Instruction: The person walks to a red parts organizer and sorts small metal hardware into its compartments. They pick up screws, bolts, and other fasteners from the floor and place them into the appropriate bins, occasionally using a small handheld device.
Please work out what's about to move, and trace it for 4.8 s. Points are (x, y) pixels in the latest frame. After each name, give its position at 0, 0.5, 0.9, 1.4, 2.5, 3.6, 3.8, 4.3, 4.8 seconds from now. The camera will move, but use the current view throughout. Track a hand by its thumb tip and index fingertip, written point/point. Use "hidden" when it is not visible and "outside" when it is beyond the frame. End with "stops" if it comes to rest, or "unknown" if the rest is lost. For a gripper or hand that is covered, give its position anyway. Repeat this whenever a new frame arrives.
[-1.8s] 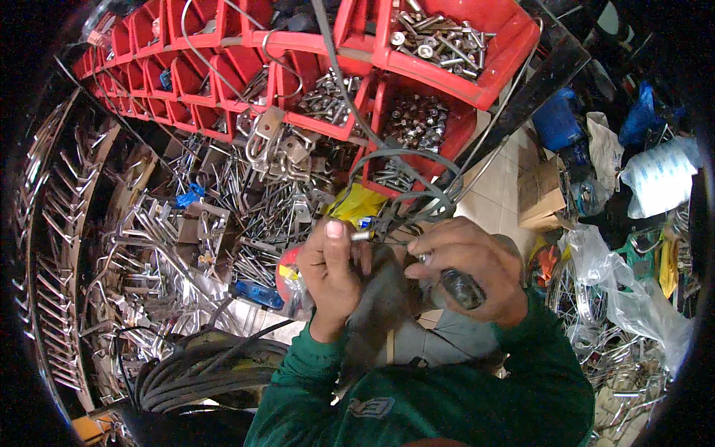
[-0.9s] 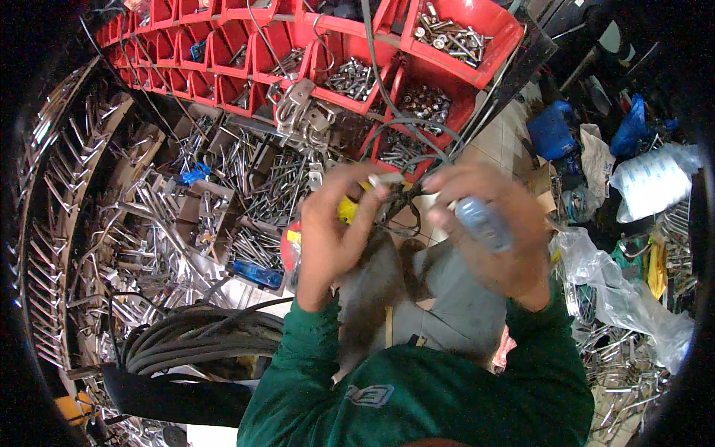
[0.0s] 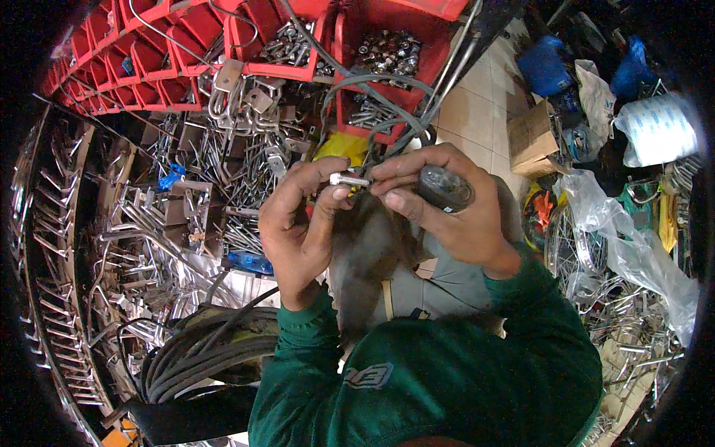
gray handheld device: (445, 188) (433, 200) (357, 254) hidden (463, 330) (456, 323) (459, 322) (474, 307) hidden
small silver bolt: (350, 180) (384, 206) hidden hidden hidden hidden hidden hidden hidden
left hand: (345, 187)/(336, 165) (363, 201)/(364, 163) (359, 55)/outside (385, 1)/(358, 7) (422, 33)/(357, 6) (411, 14)/outside (416, 25)/outside outside unknown
right hand: (395, 199)/(398, 169) (385, 228)/(383, 194) (351, 271)/(335, 260) (347, 295)/(342, 283) (446, 346)/(438, 345) (439, 339)/(433, 330) (442, 337)/(434, 333) (456, 321)/(448, 310) unknown

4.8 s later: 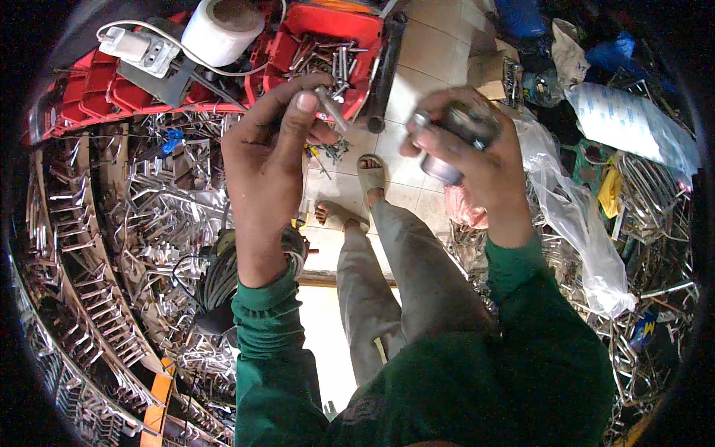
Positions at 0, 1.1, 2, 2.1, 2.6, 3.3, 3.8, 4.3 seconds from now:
gray handheld device: (460, 136) (406, 146) (410, 145) (410, 144) (423, 136) (356, 59) (253, 27) (337, 71)
small silver bolt: (420, 120) (367, 136) (369, 137) (369, 137) (382, 126) (321, 48) (226, 39) (305, 75)
power socket board with white charger: (154, 61) (154, 61) (154, 61) (154, 61) (154, 61) (161, 56) (137, 77) (132, 78)
left hand: (315, 93)/(325, 85) (341, 102)/(336, 69) (341, 110)/(337, 77) (337, 107)/(323, 75) (346, 113)/(331, 83) (195, 74)/(155, 90) (146, 106)/(138, 104) (184, 98)/(155, 98)
right hand: (421, 139)/(421, 109) (368, 150)/(368, 123) (369, 152)/(371, 125) (370, 152)/(371, 125) (381, 140)/(381, 113) (314, 56)/(315, 43) (226, 49)/(226, 30) (301, 84)/(305, 68)

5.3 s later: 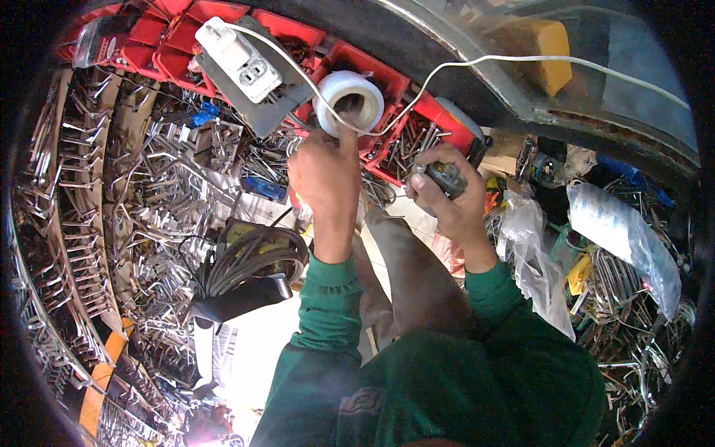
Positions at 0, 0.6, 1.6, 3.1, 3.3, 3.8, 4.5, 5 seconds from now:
gray handheld device: (445, 178) (444, 182) (457, 182) (464, 178) (463, 177) (470, 167) (479, 182) (479, 191)
small silver bolt: (420, 169) (418, 172) (433, 173) (439, 169) (441, 169) hidden hidden hidden
white roll of plastic film: (349, 104) (329, 181) (421, 150) stops
power socket board with white charger: (251, 75) (251, 75) (251, 75) (251, 75) (251, 75) (249, 74) (350, 85) (352, 84)
left hand: (348, 117)/(331, 144) (319, 187)/(300, 204) (356, 116)/(328, 83) (349, 144)/(340, 100) (352, 156)/(344, 118) (261, 101)/(250, 108) (364, 138)/(347, 131) (231, 123)/(225, 116)
right hand: (416, 179)/(419, 162) (413, 183)/(416, 167) (435, 182)/(435, 164) (439, 177)/(440, 161) (441, 176)/(442, 162) (444, 169)/(444, 156) (464, 173)/(468, 157) (473, 177)/(478, 160)

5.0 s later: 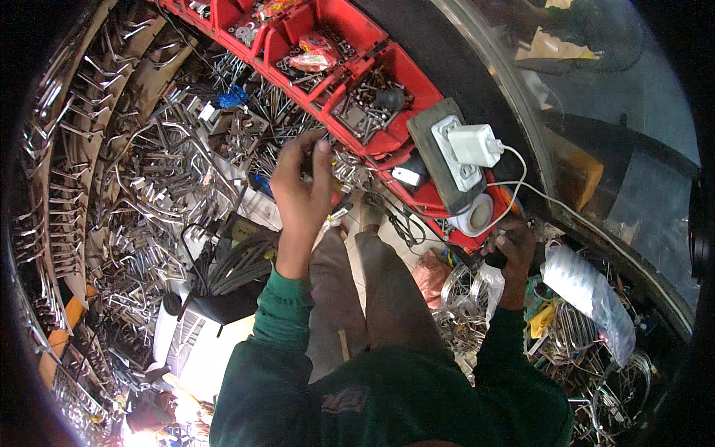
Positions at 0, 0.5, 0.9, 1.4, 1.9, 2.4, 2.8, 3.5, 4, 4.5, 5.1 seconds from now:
gray handheld device: (499, 251) (499, 252) (491, 254) (494, 255) (493, 255) (493, 255) (493, 252) (475, 241) (365, 33) (374, 35) (382, 40)
orange and clear plastic packet: (314, 54) (314, 45) (205, 63) (244, 68) (281, 82) (228, 109) (328, 44) stops
left hand: (324, 140)/(316, 129) (303, 60)/(303, 41) (202, 79)/(194, 68) (234, 85)/(227, 71) (261, 105)/(259, 82) (217, 120)/(210, 106) (293, 88)/(297, 63) (259, 130)/(250, 120) (254, 214)/(250, 208) (254, 204)/(251, 200) (249, 94)/(236, 86)
right hand: (498, 240)/(503, 228) (502, 233)/(507, 223) (502, 232)/(508, 225) (509, 237)/(508, 231) (508, 235)/(510, 228) (505, 240)/(510, 232) (503, 233)/(510, 225) (464, 223)/(478, 209) (347, 3)/(358, 1) (363, 10)/(373, 7) (371, 17)/(378, 13)

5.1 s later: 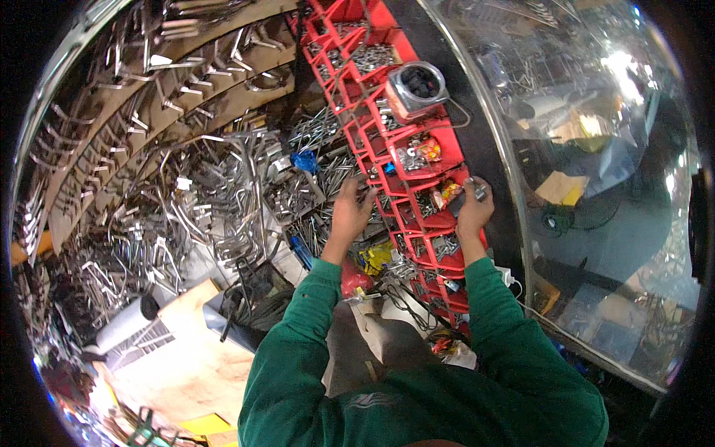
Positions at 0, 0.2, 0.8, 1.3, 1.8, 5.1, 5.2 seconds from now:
gray handheld device: (466, 198) (468, 197) (471, 193) (469, 180) (470, 165) hidden hidden
black chair with coiled cable: (251, 307) (251, 307) (268, 319) (264, 313) (251, 312) hidden hidden
left hand: (373, 192)/(364, 179) (370, 209)/(359, 198) (237, 305)/(219, 302) (210, 314)/(207, 308) (186, 298)/(187, 297) (405, 272)/(407, 247) (405, 270)/(407, 246)
right hand: (466, 180)/(470, 178) (470, 180)/(474, 178) (472, 177)/(479, 172) (468, 166)/(478, 162) (465, 156)/(473, 151) unknown

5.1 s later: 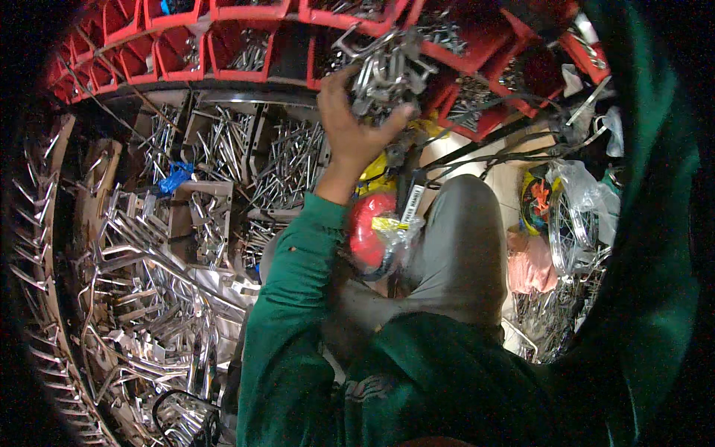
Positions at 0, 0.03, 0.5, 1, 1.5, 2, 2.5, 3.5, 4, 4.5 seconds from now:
gray handheld device: hidden hidden hidden hidden (435, 235) (424, 221) (421, 219) (414, 223) (425, 203) hidden
small silver bolt: hidden hidden hidden hidden (414, 248) (404, 232) hidden hidden hidden hidden
bunch of steel U-bolts with plates: (385, 73) (386, 70) (347, 57) (323, 43) (325, 37) (304, 37) (330, 46) hidden hidden hidden
left hand: (411, 112)/(356, 70) (406, 110)/(354, 70) (337, 92)/(300, 60) (301, 71)/(281, 45) (298, 77)/(275, 45) (277, 74)/(260, 55) (299, 76)/(280, 52) (432, 59)/(425, 59) (439, 51)/(425, 55) (445, 61)/(444, 43)

